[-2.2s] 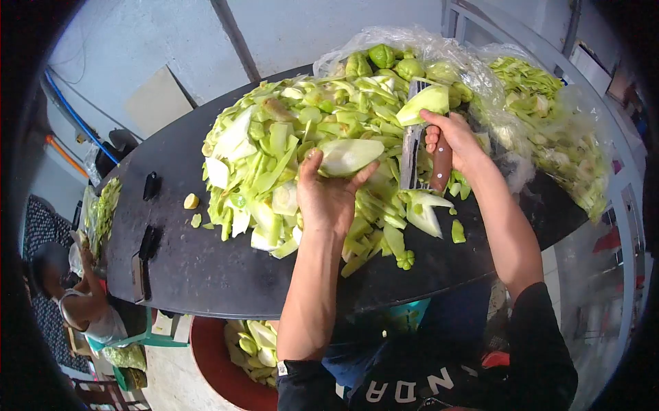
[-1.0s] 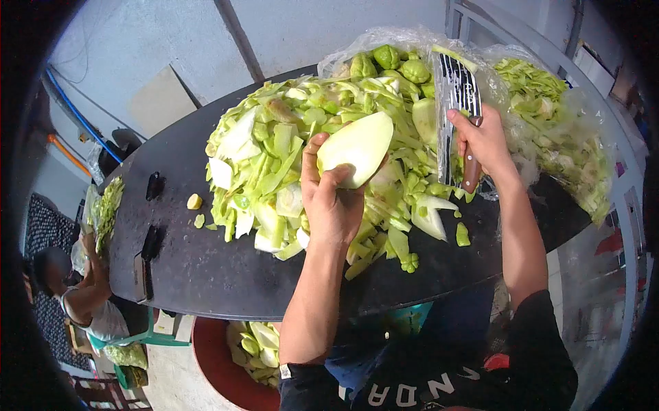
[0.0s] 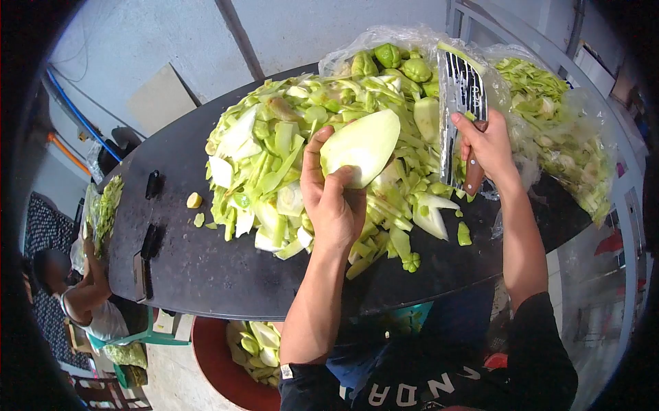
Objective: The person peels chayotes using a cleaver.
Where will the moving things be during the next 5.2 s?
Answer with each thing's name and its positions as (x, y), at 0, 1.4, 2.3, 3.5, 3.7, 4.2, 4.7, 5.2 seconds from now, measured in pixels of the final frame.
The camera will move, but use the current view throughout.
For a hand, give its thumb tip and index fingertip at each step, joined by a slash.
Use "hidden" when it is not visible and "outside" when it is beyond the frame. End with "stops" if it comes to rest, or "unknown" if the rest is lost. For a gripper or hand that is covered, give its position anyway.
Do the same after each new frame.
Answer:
cleaver with wooden handle: (462, 115) (463, 114) (464, 114) (464, 114) (464, 113) (441, 129) (412, 127) (412, 145)
peeled chayote half: (360, 148) (349, 148) (351, 153) (348, 155) (349, 156) (332, 154) (342, 159) (342, 169)
left hand: (352, 171)/(330, 128) (332, 177)/(321, 126) (337, 181)/(320, 134) (331, 177)/(317, 138) (330, 176)/(317, 136) (288, 158)/(317, 136) (340, 162)/(328, 129) (376, 164)/(346, 141)
right hand: (453, 116)/(463, 125) (455, 117)/(462, 125) (455, 117)/(463, 126) (455, 117)/(462, 123) (454, 118)/(461, 125) (447, 132)/(457, 143) (438, 157)/(409, 116) (425, 169)/(378, 148)

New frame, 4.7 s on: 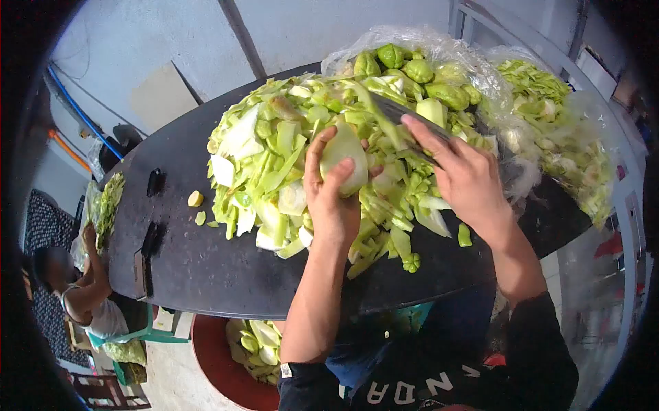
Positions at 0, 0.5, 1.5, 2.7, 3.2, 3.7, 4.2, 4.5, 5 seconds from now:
cleaver with wooden handle: (414, 128) (414, 146) (424, 128) (402, 178) (396, 177) (394, 175) (392, 177) (404, 148) (423, 137)
peeled chayote half: (344, 159) (343, 169) (329, 159) (331, 170) (361, 192) (360, 196) (348, 192) (379, 201) (379, 201)
left hand: (343, 162)/(330, 129) (378, 165)/(348, 141) (319, 152)/(314, 129) (290, 156)/(320, 124) (324, 163)/(356, 139) (323, 161)/(367, 138) (307, 166)/(316, 137) (307, 159)/(312, 146) (407, 176)/(392, 162)
right hand: (440, 159)/(411, 118) (426, 171)/(380, 149) (448, 153)/(418, 119) (412, 178)/(425, 196) (406, 181)/(411, 194) (395, 209)/(401, 195) (393, 210)/(396, 184) (397, 175)/(404, 169) (415, 168)/(420, 165)

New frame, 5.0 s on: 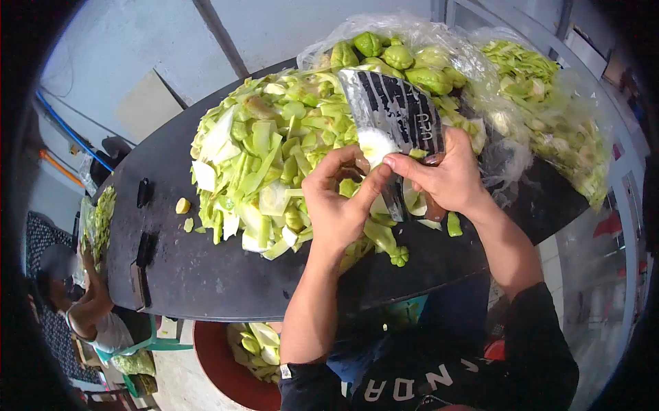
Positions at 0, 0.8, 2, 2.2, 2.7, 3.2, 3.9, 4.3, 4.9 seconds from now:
cleaver with wooden handle: (397, 125) (426, 115) (460, 95) (450, 98) (401, 142) (394, 131) (455, 90) (480, 85) (499, 87)
peeled chayote half: (355, 197) (355, 197) (328, 146) (363, 176) (333, 151) (363, 181) (194, 226) (252, 348) hidden
left hand: (383, 168)/(367, 155) (326, 154)/(314, 152) (295, 141)/(322, 124) (308, 148)/(349, 138) (316, 165)/(321, 134) (348, 151)/(379, 146) (175, 235)/(186, 209) (237, 352)/(235, 343) (236, 237)/(232, 227)
right hand: (390, 160)/(396, 156) (409, 141)/(419, 145) (443, 109)/(454, 119) (436, 116)/(446, 125) (403, 170)/(412, 165) (395, 143)/(404, 146) (457, 111)/(466, 123) (486, 87)/(489, 96) (501, 86)/(506, 99)

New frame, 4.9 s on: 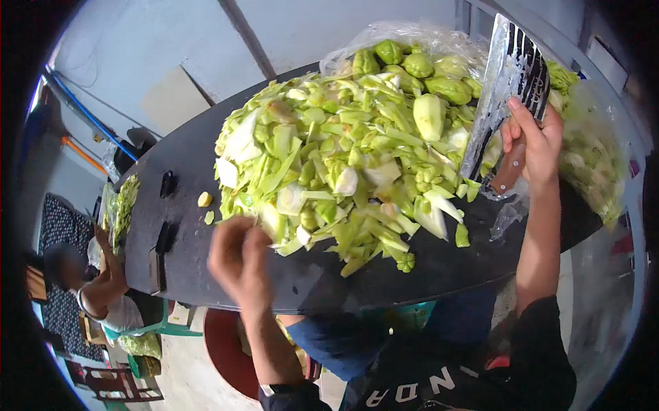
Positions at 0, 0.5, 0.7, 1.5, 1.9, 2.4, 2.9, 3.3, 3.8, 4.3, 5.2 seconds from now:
cleaver with wooden handle: (509, 101) (524, 91) (519, 92) (514, 91) (516, 91) (519, 90) (503, 99) (393, 160) (390, 163) (388, 160) (349, 153)
peeled chayote half: (429, 116) (429, 116) (429, 116) (429, 116) (429, 116) (434, 120) (377, 98) (311, 143) (317, 149) (361, 174) (329, 167)
left hand: (251, 232)/(249, 223) (284, 116)/(288, 95) (276, 119)/(282, 100) (239, 101)/(234, 95) (374, 98)/(376, 71) (445, 120)/(429, 98) (357, 93)/(378, 87) (277, 132)/(312, 115) (271, 133)/(315, 107) (318, 148)/(367, 135) (285, 147)/(327, 125)
right hand: (510, 99)/(516, 113) (519, 100)/(522, 112) (514, 102)/(518, 114) (508, 103)/(513, 113) (510, 103)/(513, 111) (515, 102)/(519, 107) (499, 111)/(505, 125) (399, 161)/(416, 177) (393, 164)/(408, 177) (388, 166)/(407, 184) (342, 173)/(362, 162)

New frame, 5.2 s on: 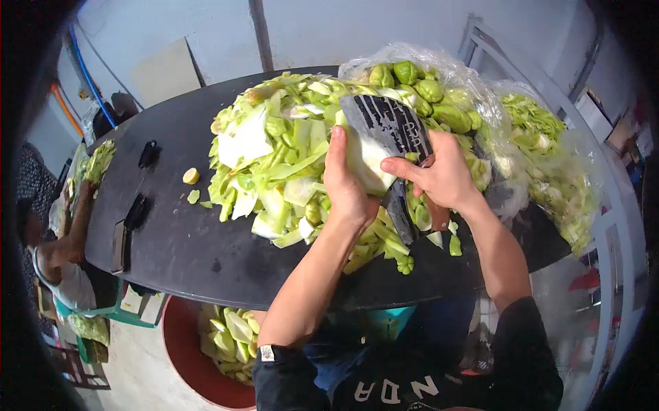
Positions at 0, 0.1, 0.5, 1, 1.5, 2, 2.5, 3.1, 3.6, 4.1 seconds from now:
cleaver with wooden handle: (391, 149) (387, 145) (368, 131) (405, 97) (384, 151) (337, 196) (334, 183) (395, 141) (468, 115) (467, 156)
peeled chayote half: (366, 159) (361, 157) (335, 143) (297, 142) (314, 147) (307, 150) (323, 147) (339, 146) (172, 278) hidden
left hand: (333, 128)/(370, 120) (326, 128)/(361, 118) (314, 125)/(326, 111) (255, 139)/(284, 112) (266, 143)/(301, 117) (252, 161)/(292, 126) (268, 155)/(313, 125) (281, 133)/(326, 116) (162, 309)/(149, 250) (182, 332)/(180, 319)
right hand: (384, 165)/(398, 161) (380, 163)/(394, 159) (369, 154)/(381, 138) (409, 126)/(425, 109) (405, 173)/(413, 163) (369, 217)/(370, 208) (365, 203)/(367, 196) (406, 165)/(409, 146) (475, 133)/(483, 130) (483, 165)/(485, 166)

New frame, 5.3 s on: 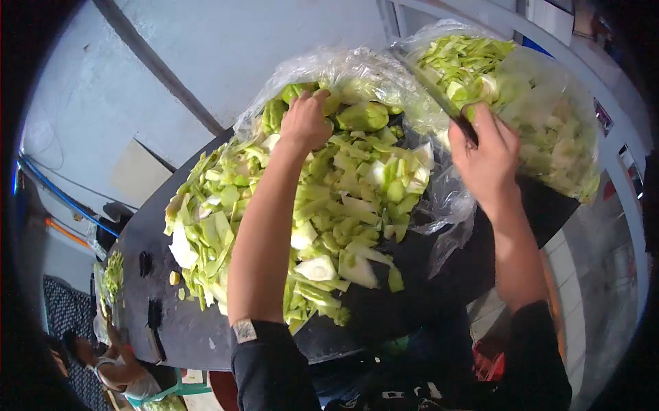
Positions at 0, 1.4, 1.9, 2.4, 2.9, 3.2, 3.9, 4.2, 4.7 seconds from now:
cleaver with wooden handle: (441, 101) (248, 256) (275, 216) (271, 249) (265, 247) (273, 233) (261, 245) (254, 273) (275, 206)
whole green chayote: (323, 104) (241, 250) (232, 237) (237, 230) (243, 239) (228, 239) (237, 228) (251, 226) (238, 229)
left hand: (317, 122)/(325, 93) (242, 268)/(209, 241) (210, 253)/(216, 221) (226, 258)/(215, 227) (239, 254)/(219, 235) (221, 259)/(210, 230) (223, 260)/(223, 222) (245, 254)/(227, 225) (230, 252)/(215, 225)
right hand: (454, 127)/(467, 120) (282, 254)/(280, 263) (310, 227)/(305, 224) (301, 247)/(300, 253) (295, 243)/(298, 249) (303, 230)/(305, 236) (297, 240)/(298, 246) (288, 268)/(293, 274) (317, 215)/(311, 216)

